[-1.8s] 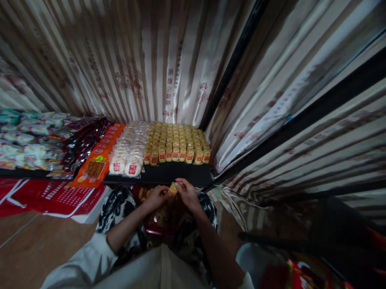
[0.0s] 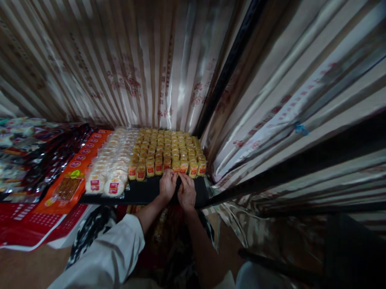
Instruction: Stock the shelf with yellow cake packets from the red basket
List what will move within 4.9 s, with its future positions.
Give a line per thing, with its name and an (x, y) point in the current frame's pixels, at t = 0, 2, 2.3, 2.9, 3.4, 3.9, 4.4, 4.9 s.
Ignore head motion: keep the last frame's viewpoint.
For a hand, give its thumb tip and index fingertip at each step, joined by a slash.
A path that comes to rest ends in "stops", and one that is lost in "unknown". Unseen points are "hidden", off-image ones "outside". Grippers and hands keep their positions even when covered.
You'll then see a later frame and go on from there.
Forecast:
yellow cake packet: hidden hidden hidden (140, 218) (139, 212) (139, 211) (161, 194) (168, 170)

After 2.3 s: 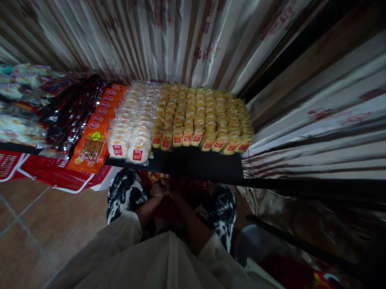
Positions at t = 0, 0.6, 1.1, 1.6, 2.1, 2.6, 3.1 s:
yellow cake packet: hidden (161, 185) (160, 183) (160, 182) (185, 172) (197, 144) (198, 141)
left hand: (165, 187)/(163, 186) (159, 181)/(161, 183) (154, 179)/(158, 182) (159, 186)/(159, 178) (181, 175)/(183, 164) (192, 149)/(194, 139) (194, 147)/(195, 132)

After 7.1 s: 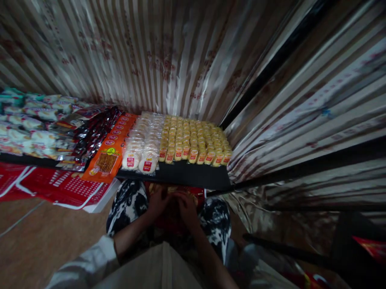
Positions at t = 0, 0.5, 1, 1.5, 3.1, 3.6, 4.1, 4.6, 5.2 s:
yellow cake packet: (171, 190) (184, 164) (186, 156) stops
left hand: (170, 195)/(168, 191) (183, 167)/(181, 165) (185, 159)/(183, 156) (183, 163)/(185, 158) (161, 197)/(163, 190) (158, 193)/(159, 192) (160, 192)/(160, 192) (163, 197)/(165, 195) (168, 193)/(167, 187)
right hand: (180, 198)/(173, 195) (186, 182)/(184, 170) (188, 173)/(185, 163) (188, 170)/(186, 160) (167, 199)/(163, 195) (159, 194)/(155, 190) unknown

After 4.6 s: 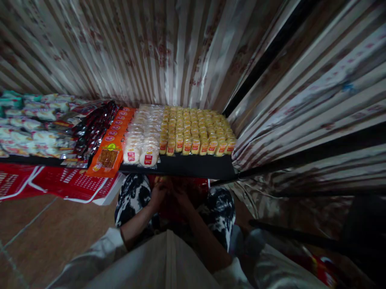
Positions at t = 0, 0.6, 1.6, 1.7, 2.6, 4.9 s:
yellow cake packet: (163, 183) (169, 184) (180, 148) stops
left hand: (166, 189)/(168, 187) (170, 185)/(170, 180) (179, 150)/(178, 142) (179, 150)/(178, 141) (176, 160)/(179, 150) unknown
right hand: (170, 188)/(167, 186) (175, 192)/(173, 187) (184, 161)/(181, 152) stops

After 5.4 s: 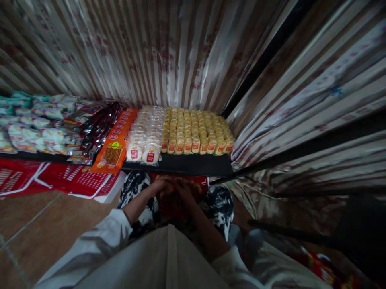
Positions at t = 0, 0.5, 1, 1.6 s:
yellow cake packet: (169, 185) (175, 179) (184, 166) (226, 152)
left hand: (169, 186)/(174, 183) (174, 180)/(175, 170) (181, 168)/(185, 160) (222, 153)/(227, 146)

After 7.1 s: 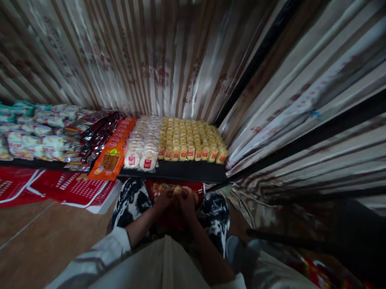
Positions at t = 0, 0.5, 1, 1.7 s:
yellow cake packet: (177, 191) (183, 188) (187, 185) (163, 159)
right hand: (179, 192)/(181, 189) (185, 191)/(188, 183) (188, 197)/(191, 189) (165, 165)/(169, 162)

